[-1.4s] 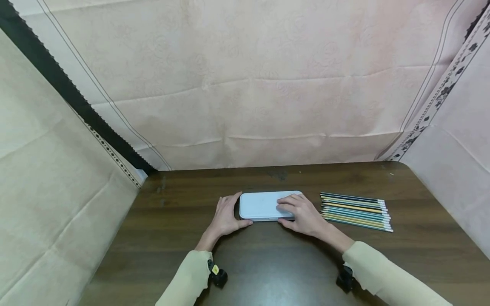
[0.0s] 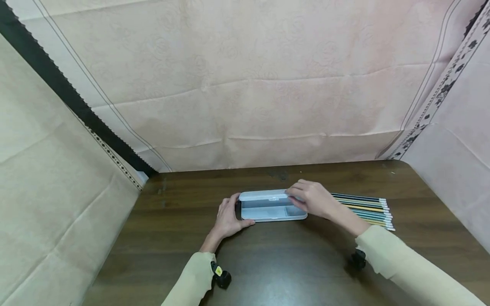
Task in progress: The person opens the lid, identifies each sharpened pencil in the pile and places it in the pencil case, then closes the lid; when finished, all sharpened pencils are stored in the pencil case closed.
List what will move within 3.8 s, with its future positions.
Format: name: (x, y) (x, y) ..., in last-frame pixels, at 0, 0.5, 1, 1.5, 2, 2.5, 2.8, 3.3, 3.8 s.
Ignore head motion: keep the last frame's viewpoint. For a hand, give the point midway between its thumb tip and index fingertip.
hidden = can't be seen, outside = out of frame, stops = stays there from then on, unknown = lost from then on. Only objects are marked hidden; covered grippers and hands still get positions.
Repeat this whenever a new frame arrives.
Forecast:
light blue pencil case: (273, 207) (273, 200) (273, 198) stops
right hand: (285, 197) (295, 176) (297, 169) (298, 171) (322, 192) (367, 224) stops

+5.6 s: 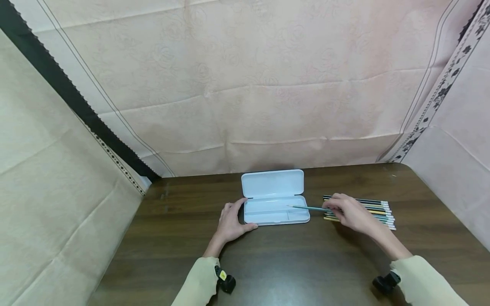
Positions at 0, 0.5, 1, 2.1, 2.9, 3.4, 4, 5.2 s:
teal pencil: (322, 209) (306, 206) (294, 204) (277, 208) stops
right hand: (326, 211) (313, 207) (299, 203) (280, 206) (291, 199) (345, 211) (373, 222) (371, 225)

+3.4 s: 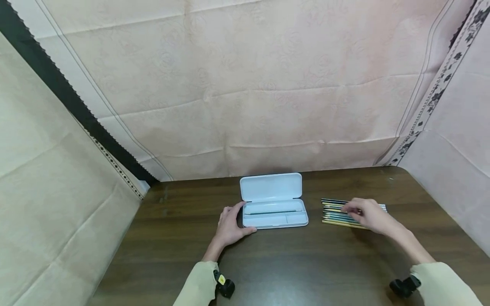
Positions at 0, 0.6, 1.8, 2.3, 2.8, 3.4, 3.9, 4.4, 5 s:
yellow pencil: (353, 223) (353, 223) (355, 225) (355, 224) (351, 221) (332, 213) (311, 209) (295, 209) (284, 210)
right hand: (343, 213) (371, 224) (369, 227) (369, 227) (363, 224) (338, 216) (318, 210) (303, 209) (292, 210)

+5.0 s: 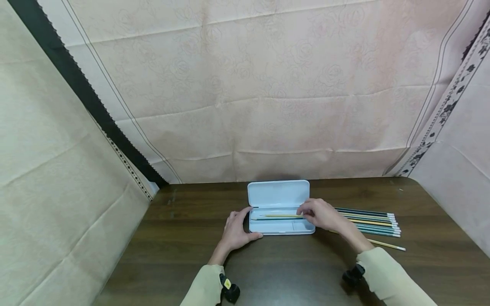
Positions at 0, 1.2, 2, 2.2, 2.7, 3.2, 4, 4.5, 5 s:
teal pencil: (367, 231) (367, 231) (367, 231) (367, 231) (367, 231) (364, 231) (355, 224) (337, 217) (317, 217)
right hand: (299, 216) (295, 213) (370, 229) (377, 232) (380, 234) (379, 235) (369, 229) (345, 220) (326, 218)

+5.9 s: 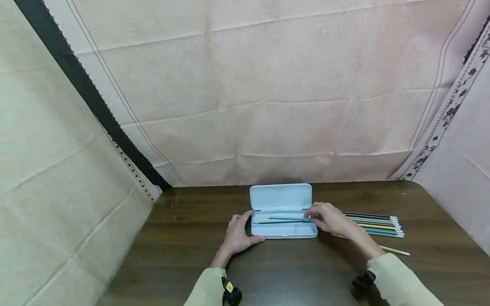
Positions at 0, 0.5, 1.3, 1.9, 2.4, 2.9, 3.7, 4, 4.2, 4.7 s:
teal pencil: (296, 218) (285, 221) stops
teal pencil: hidden (366, 229) (366, 229) (366, 229) (366, 229) (366, 229) (367, 231) (367, 230) (366, 230) (356, 226)
right hand: (306, 219) (298, 221) (300, 219) (362, 226) (386, 234) (386, 235) (386, 236) (385, 235) (383, 234) (370, 230)

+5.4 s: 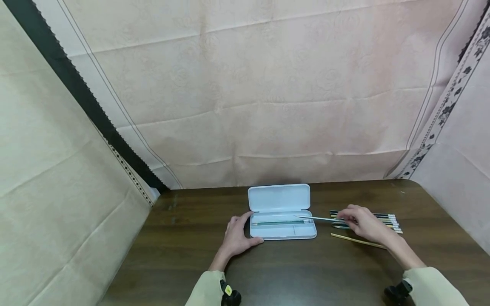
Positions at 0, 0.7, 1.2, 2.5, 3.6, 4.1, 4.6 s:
teal pencil: (328, 219) (305, 217) (292, 218) (281, 219) stops
right hand: (339, 221) (314, 218) (302, 217) (293, 218) (367, 225) (379, 230) (382, 231)

